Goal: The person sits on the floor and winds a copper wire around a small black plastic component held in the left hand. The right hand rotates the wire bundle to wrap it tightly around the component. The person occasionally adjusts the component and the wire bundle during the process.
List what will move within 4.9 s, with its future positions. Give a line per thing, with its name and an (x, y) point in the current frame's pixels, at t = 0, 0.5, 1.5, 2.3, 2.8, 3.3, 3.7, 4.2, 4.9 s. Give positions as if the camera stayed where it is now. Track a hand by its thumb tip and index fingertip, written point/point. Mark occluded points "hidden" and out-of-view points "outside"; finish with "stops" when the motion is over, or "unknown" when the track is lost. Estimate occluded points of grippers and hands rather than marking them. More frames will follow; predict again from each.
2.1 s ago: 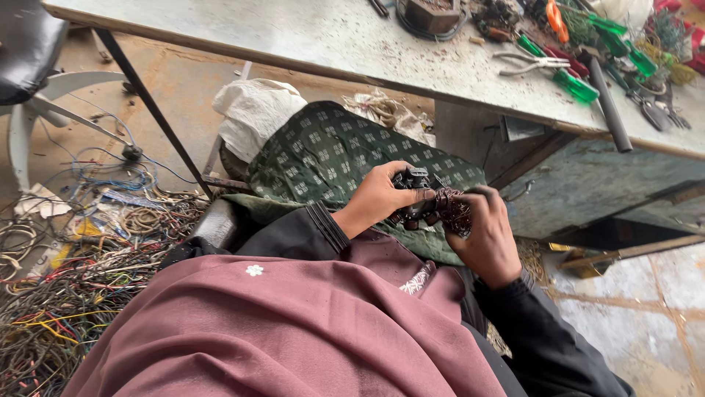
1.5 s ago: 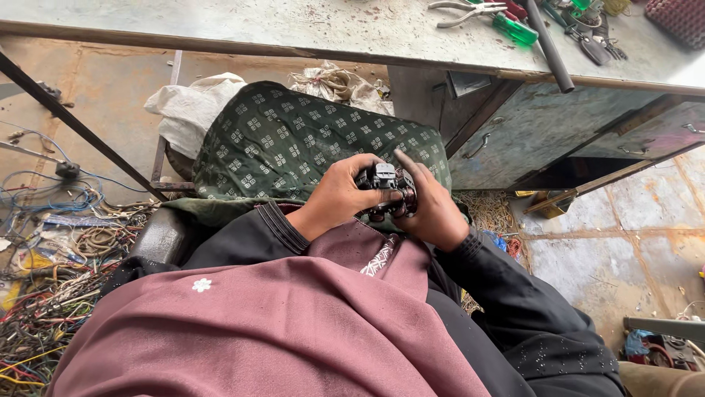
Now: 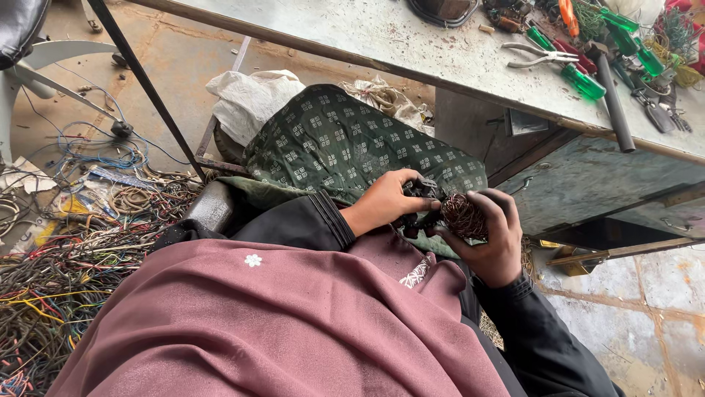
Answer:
black motor stator: (420, 206) (418, 197) (429, 186) (425, 189) (434, 207) (430, 206) (415, 171) (419, 210) (392, 177)
copper wire bundle: (464, 216) (447, 220) (452, 222) (442, 227) (471, 191) (492, 199) (486, 202) (584, 200) (527, 227)
left hand: (437, 206)/(429, 194) (433, 188)/(429, 181) (435, 199)/(432, 174) (428, 200)/(434, 174) (444, 209)/(440, 194) (438, 194)/(438, 186) (411, 155)/(411, 148) (428, 211)/(432, 194) (407, 170)/(399, 160)
right hand: (439, 229)/(472, 192) (442, 231)/(446, 204) (440, 248)/(459, 187) (439, 254)/(441, 202) (467, 210)/(490, 167) (469, 204)/(508, 169) (468, 214)/(500, 178) (572, 199)/(576, 187) (504, 256)/(534, 197)

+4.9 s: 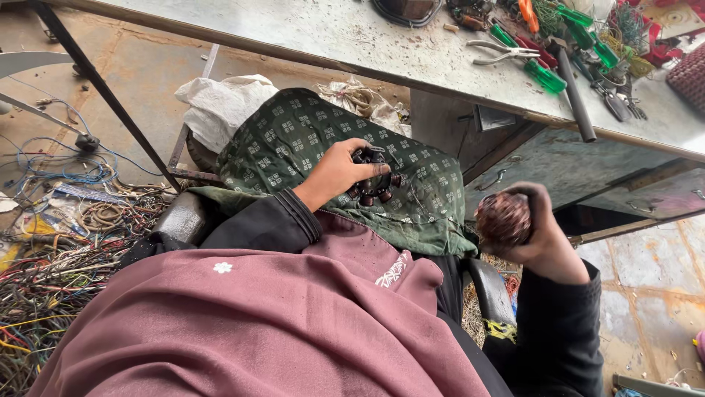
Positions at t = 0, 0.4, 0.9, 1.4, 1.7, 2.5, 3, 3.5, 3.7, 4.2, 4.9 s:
black motor stator: (372, 176) (344, 132) (370, 139) (387, 185) (356, 157) (394, 205) (369, 158) (370, 193) (364, 206) (356, 213) (428, 218)
copper wire bundle: (503, 218) (429, 231) (407, 172) (530, 151) (450, 227) (515, 153) (414, 222) (437, 170) (450, 184) (454, 215) (507, 226)
left hand: (386, 169)/(378, 159) (356, 122)/(345, 114) (384, 140)/(370, 121) (391, 185)/(389, 168) (369, 151)/(357, 137) (404, 207)/(407, 185) (379, 159)/(365, 137) (391, 201)/(389, 182) (394, 189)/(394, 181) (388, 165)/(396, 171) (448, 199)/(445, 206)
right hand: (484, 248)/(508, 190) (438, 257)/(417, 208) (410, 191)/(416, 152) (563, 152)/(520, 134) (467, 269)/(432, 196) (509, 169)/(526, 140) (418, 255)/(416, 201) (421, 194)/(463, 147) (428, 207)/(474, 159) (442, 252)/(463, 188) (470, 229)/(528, 205)

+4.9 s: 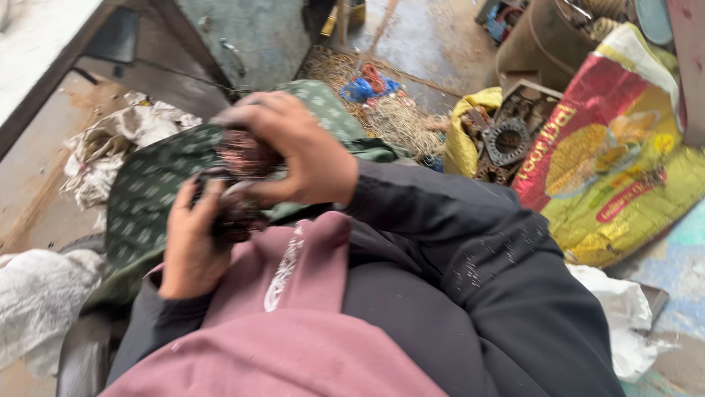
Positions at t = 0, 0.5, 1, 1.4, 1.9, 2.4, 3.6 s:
black motor stator: (229, 210) (253, 219) (239, 238) (181, 249) (165, 281) (157, 256) (97, 300)
copper wire bundle: (249, 152) (280, 177) (272, 182) (175, 184) (177, 204) (117, 208) outside
green patterned cloth: (193, 176) (193, 176) (193, 176) (193, 176) (193, 176) (193, 176) (196, 217)
left hand: (211, 182)/(224, 182) (253, 209)/(246, 183) (252, 233)/(241, 203) (174, 232)/(169, 216) (160, 271)/(152, 252) (146, 246)/(132, 229) (8, 321)/(47, 284)
right hand: (240, 195)/(225, 120) (261, 150)/(248, 156) (254, 127)/(239, 175) (190, 179)/(163, 154) (166, 210)/(148, 189) (134, 236)/(78, 179) (238, 196)/(213, 191)

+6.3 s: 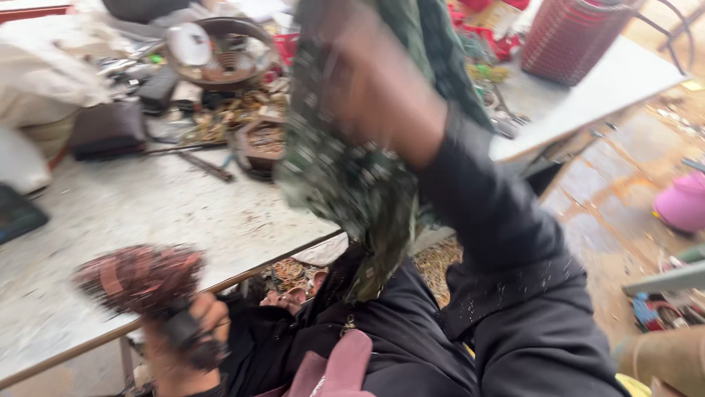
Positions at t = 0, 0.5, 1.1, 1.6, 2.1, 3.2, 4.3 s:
black motor stator: (189, 336) hidden hidden hidden outside outside (330, 393)
copper wire bundle: (141, 278) (123, 353) outside outside (123, 395) outside (327, 367)
left hand: (140, 313)/(181, 278) (157, 325)/(172, 308) (176, 338)/(196, 321) outside outside outside (303, 363)/(295, 335)

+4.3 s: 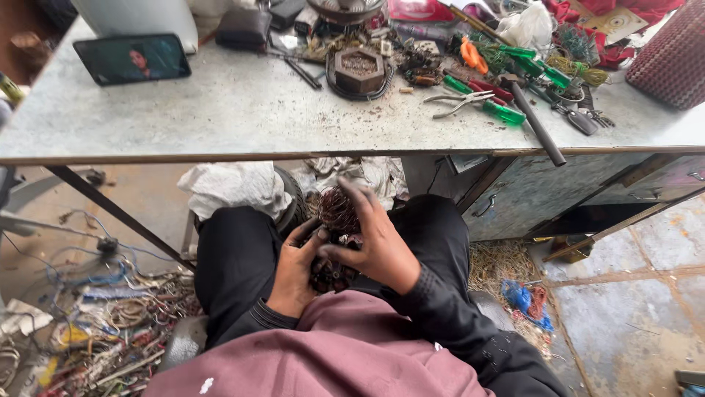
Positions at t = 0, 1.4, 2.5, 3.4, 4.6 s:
black motor stator: (333, 268) (344, 246) (339, 243) (340, 240) (331, 222)
copper wire bundle: (340, 211) (373, 195) (366, 199) (368, 198) (364, 206)
left hand: (321, 232)/(322, 217) (331, 223)/(341, 223) (331, 224)/(339, 221) (334, 223)/(338, 218) (340, 217)/(325, 211)
right hand: (325, 254)/(342, 178) (360, 206)/(375, 176) (353, 212)/(371, 183) (357, 206)/(371, 182) (351, 216)/(369, 181)

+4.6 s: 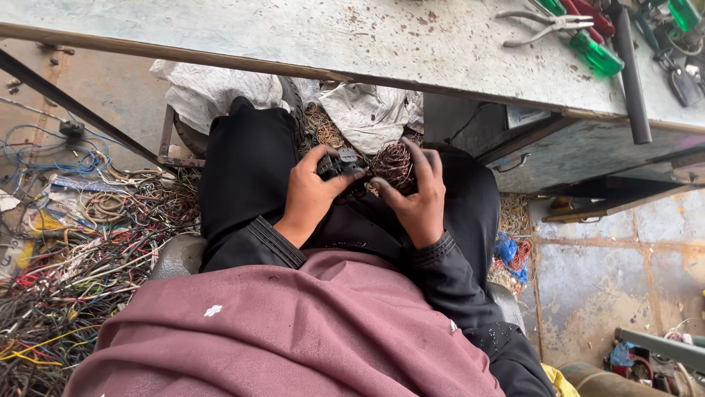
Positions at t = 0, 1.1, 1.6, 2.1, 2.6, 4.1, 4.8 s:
black motor stator: (345, 176) (359, 162) (342, 144) (344, 146) (358, 146) (375, 159) (354, 138)
copper wire bundle: (393, 169) (420, 145) (385, 179) (388, 145) (400, 138) (408, 136) (412, 144)
left hand: (358, 173)/(340, 160) (370, 156)/(367, 146) (356, 131)/(343, 132) (351, 121)/(347, 124) (366, 138)/(358, 130) (382, 165)/(373, 150) (354, 121)/(348, 120)
right hand: (374, 178)/(407, 137) (434, 142)/(436, 123) (387, 205)/(380, 163) (379, 169)/(393, 121) (392, 155)/(418, 111) (408, 144)/(416, 116) (415, 163)/(422, 122)

